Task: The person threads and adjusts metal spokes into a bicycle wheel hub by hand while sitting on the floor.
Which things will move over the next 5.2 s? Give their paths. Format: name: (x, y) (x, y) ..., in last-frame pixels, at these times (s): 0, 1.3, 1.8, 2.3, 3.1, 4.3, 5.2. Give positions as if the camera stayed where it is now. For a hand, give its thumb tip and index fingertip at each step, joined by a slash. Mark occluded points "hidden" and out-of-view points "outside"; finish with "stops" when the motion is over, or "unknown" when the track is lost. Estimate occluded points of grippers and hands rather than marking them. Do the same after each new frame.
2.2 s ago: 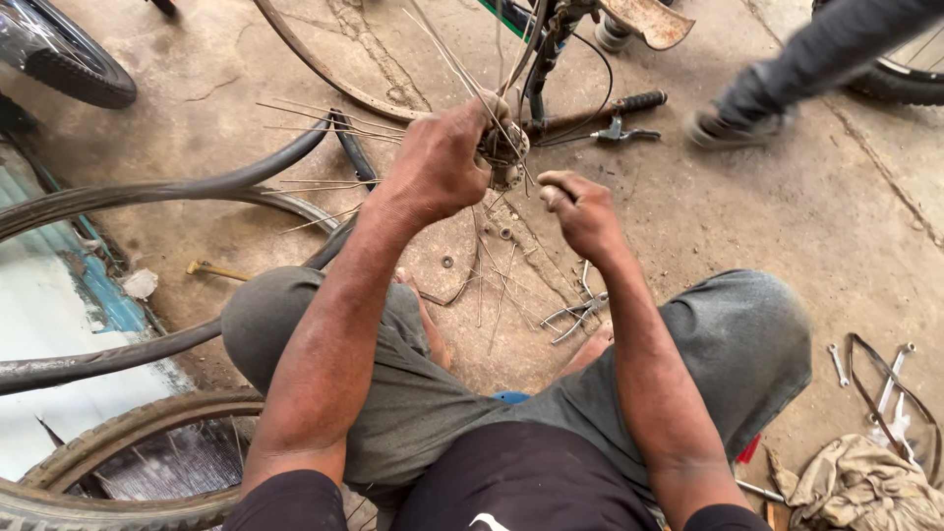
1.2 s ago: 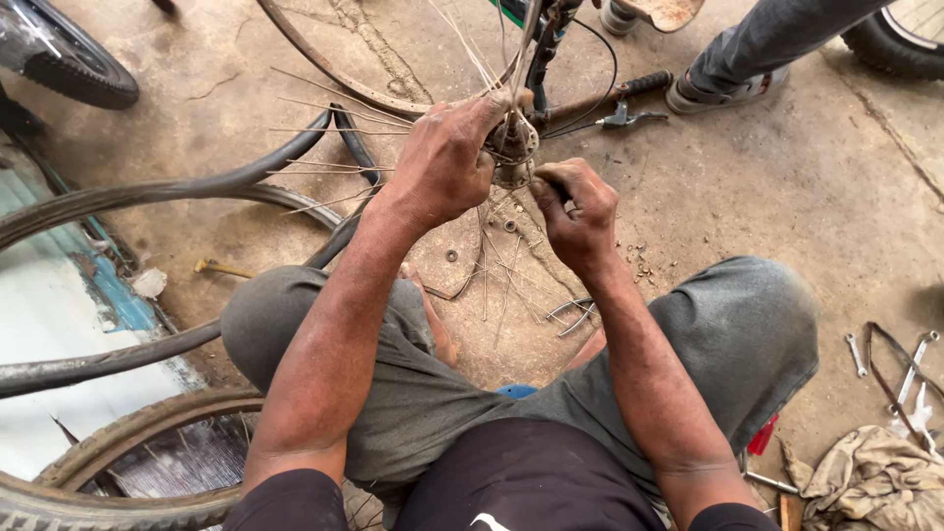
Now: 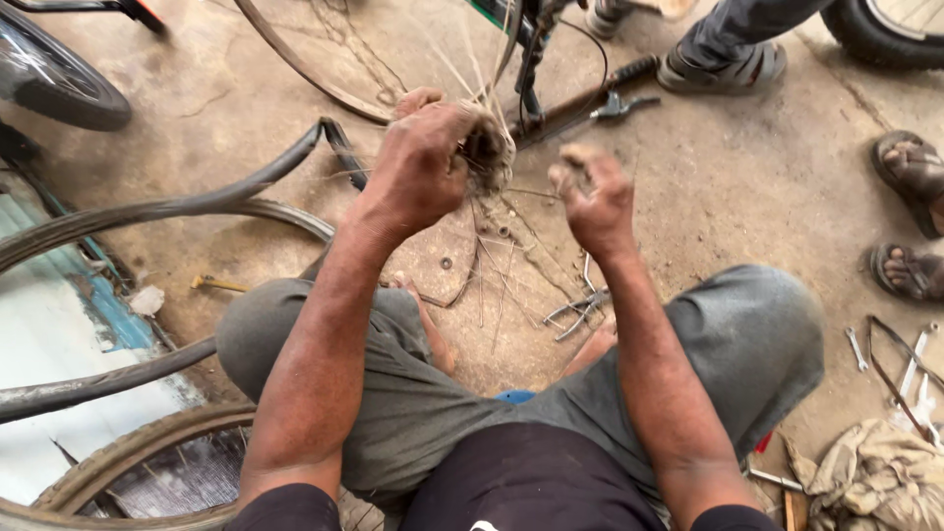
metal wheel hub with spokes: (485, 150) (488, 196) (470, 186) (464, 176) (441, 173) (380, 160) (489, 184)
left hand: (464, 143)/(486, 131) (480, 164)/(487, 164) (476, 150)/(479, 129) (439, 135)/(468, 151) (410, 127)/(433, 155) (312, 127)/(372, 137) (511, 188)/(502, 192)
right hand: (551, 182)/(553, 171) (502, 166)/(489, 162) (519, 171)/(520, 159) (455, 202)/(477, 167) (483, 195)/(481, 195) (465, 238)/(460, 230) (501, 188)/(513, 169)

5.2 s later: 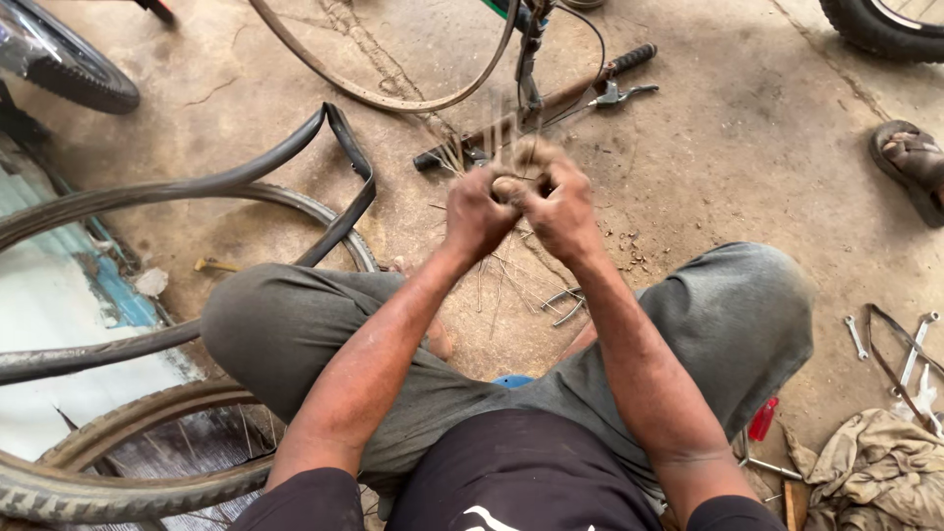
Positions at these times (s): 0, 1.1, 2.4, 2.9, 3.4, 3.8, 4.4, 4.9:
metal wheel hub with spokes: (499, 174) (477, 185) (484, 198) (499, 203) (500, 195) (487, 173) (487, 171) (497, 180)
left hand: (521, 179)/(511, 183) (448, 145)/(483, 138) (462, 147)/(489, 166) (480, 151)/(495, 187) (510, 167)/(522, 161) (457, 130)/(504, 133) (460, 138)/(500, 130) (478, 154)/(504, 160)
right hand: (511, 177)/(523, 159) (515, 163)/(505, 154) (556, 140)/(571, 121) (522, 132)/(522, 125) (597, 65)/(587, 79) (494, 146)/(501, 111) (528, 134)/(537, 97) (499, 147)/(498, 128)

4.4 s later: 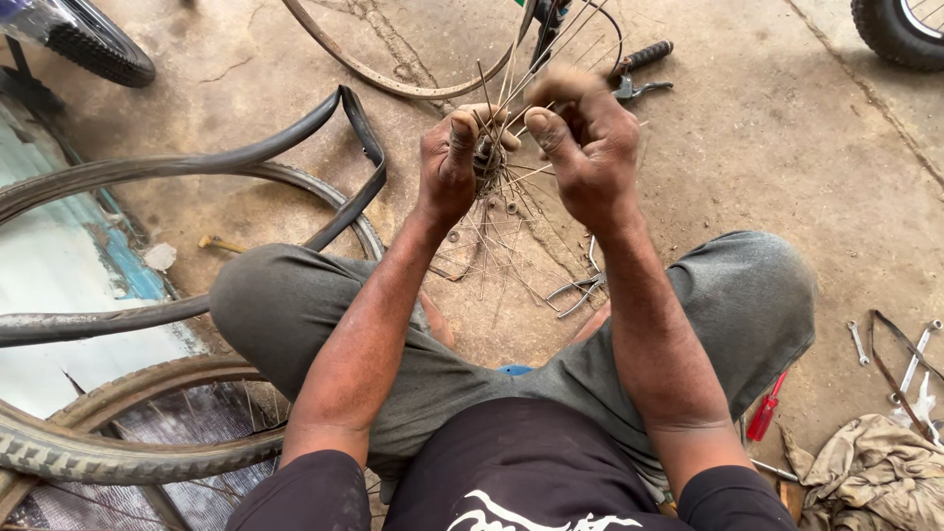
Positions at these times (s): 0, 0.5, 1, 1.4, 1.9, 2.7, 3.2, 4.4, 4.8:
metal wheel hub with spokes: (488, 156) (498, 165) (458, 138) (458, 138) (455, 137) (442, 133) (459, 161) (481, 150) (468, 157)
left hand: (462, 120)/(503, 116) (478, 138)/(506, 146) (412, 106)/(460, 111) (427, 105)/(458, 103) (409, 99)/(459, 105) (395, 93)/(447, 105) (398, 97)/(463, 112) (450, 111)/(472, 137) (437, 113)/(473, 139)
right hand: (529, 118)/(539, 80) (500, 131)/(500, 112) (505, 176)/(507, 164) (525, 143)/(527, 145) (501, 167)/(496, 173) (476, 164)/(482, 123) (464, 211)/(475, 182) (510, 131)/(508, 133) (449, 121)/(464, 89)

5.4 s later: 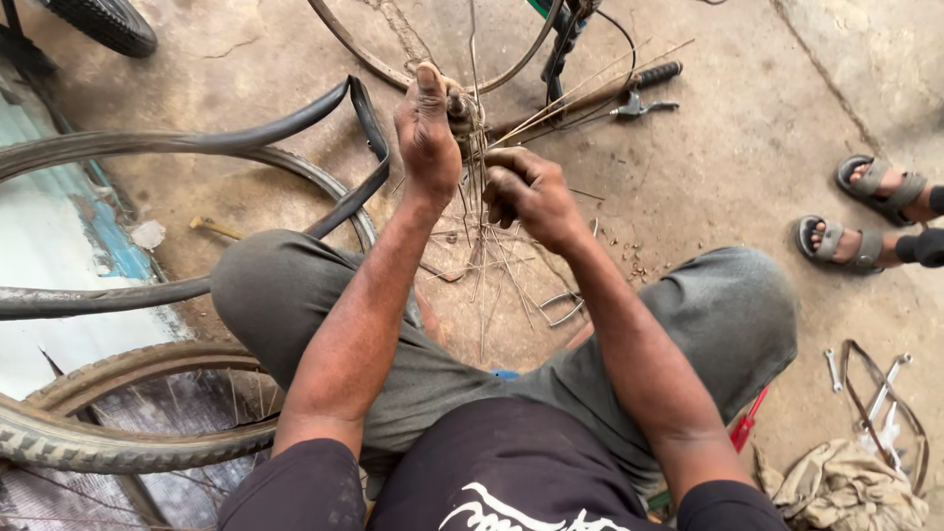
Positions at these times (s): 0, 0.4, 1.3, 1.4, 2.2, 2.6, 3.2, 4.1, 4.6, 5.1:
metal wheel hub with spokes: (463, 115) (463, 120) (439, 108) (452, 114) (468, 124) (452, 111) (461, 126) (493, 152) (495, 159) (494, 148)
left hand: (422, 85)/(453, 114) (421, 85)/(454, 109) (388, 74)/(436, 96) (416, 73)/(453, 106) (439, 87)/(468, 117) (411, 72)/(451, 105) (424, 80)/(461, 109) (476, 88)/(497, 135) (480, 94)/(503, 137) (469, 91)/(501, 132)
right hand: (496, 177)/(486, 166) (486, 180)/(489, 170) (474, 211)/(477, 204) (493, 182)/(501, 159) (490, 105)/(501, 121) (517, 167)/(516, 164) (493, 184)/(495, 180) (558, 103)/(544, 82) (522, 122)/(524, 96) (553, 103)/(544, 88)

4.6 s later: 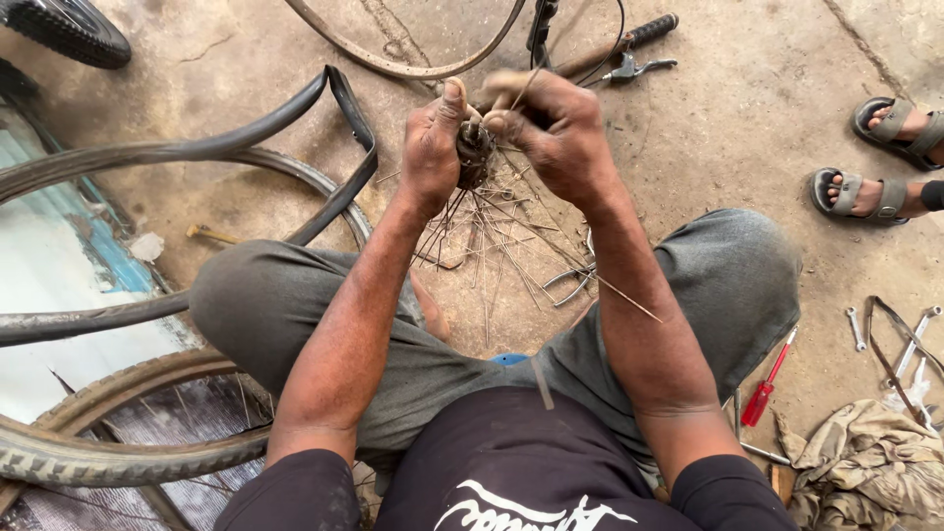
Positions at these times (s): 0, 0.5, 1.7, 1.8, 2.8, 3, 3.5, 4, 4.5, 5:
metal wheel hub with spokes: (472, 150) (469, 140) (462, 125) (460, 131) (469, 149) (463, 147) (464, 139) (422, 113) (427, 123) (401, 113)
left hand: (447, 85)/(479, 126) (434, 83)/(476, 121) (474, 107)/(476, 88) (466, 98)/(477, 95) (460, 97)/(480, 125) (446, 87)/(474, 108) (455, 94)/(478, 113) (366, 61)/(407, 65) (369, 63)/(418, 66) (338, 48)/(389, 59)
right hand: (493, 111)/(492, 82) (524, 86)/(512, 72) (498, 109)/(499, 118) (492, 147)/(491, 156) (483, 127)/(507, 141) (480, 138)/(500, 131) (488, 124)/(490, 121) (468, 177)/(458, 167) (466, 196)/(446, 194) (456, 173)/(449, 170)

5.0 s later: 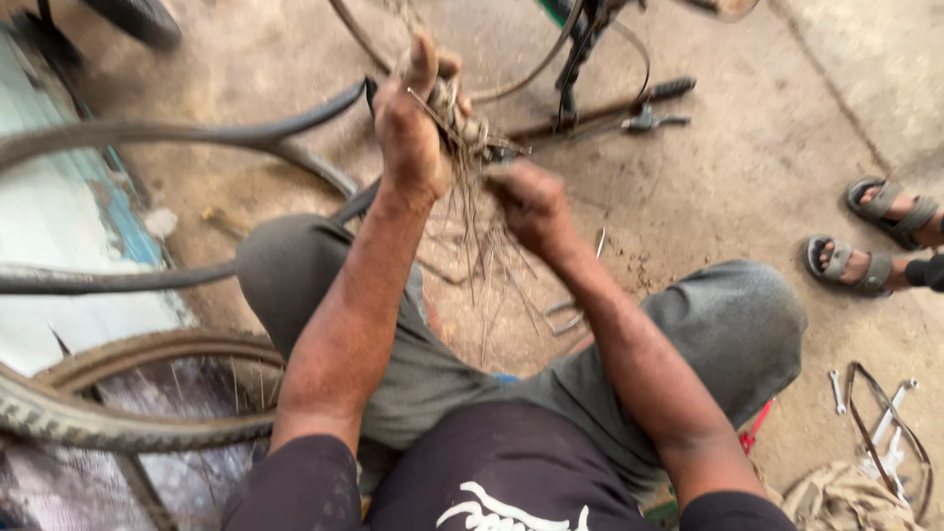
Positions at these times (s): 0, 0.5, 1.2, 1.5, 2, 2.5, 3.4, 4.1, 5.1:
metal wheel hub with spokes: (456, 118) (462, 119) (461, 134) (451, 128) (365, 69) (485, 129) (509, 173) (528, 181) (513, 179)
left hand: (413, 51)/(452, 68) (407, 44)/(460, 72) (392, 38)/(456, 89) (377, 43)/(424, 81) outside/(344, 31) (474, 111)/(483, 111) (542, 190)/(535, 188) (542, 196)/(523, 172) (544, 192)/(521, 178)
right hand: (490, 184)/(483, 180) (501, 186)/(484, 183) (499, 219)/(482, 226) (493, 188)/(490, 179) (517, 214)/(513, 211) (541, 177)/(484, 199) (535, 172)/(553, 117) (648, 106)/(623, 104) (544, 127)/(582, 68)

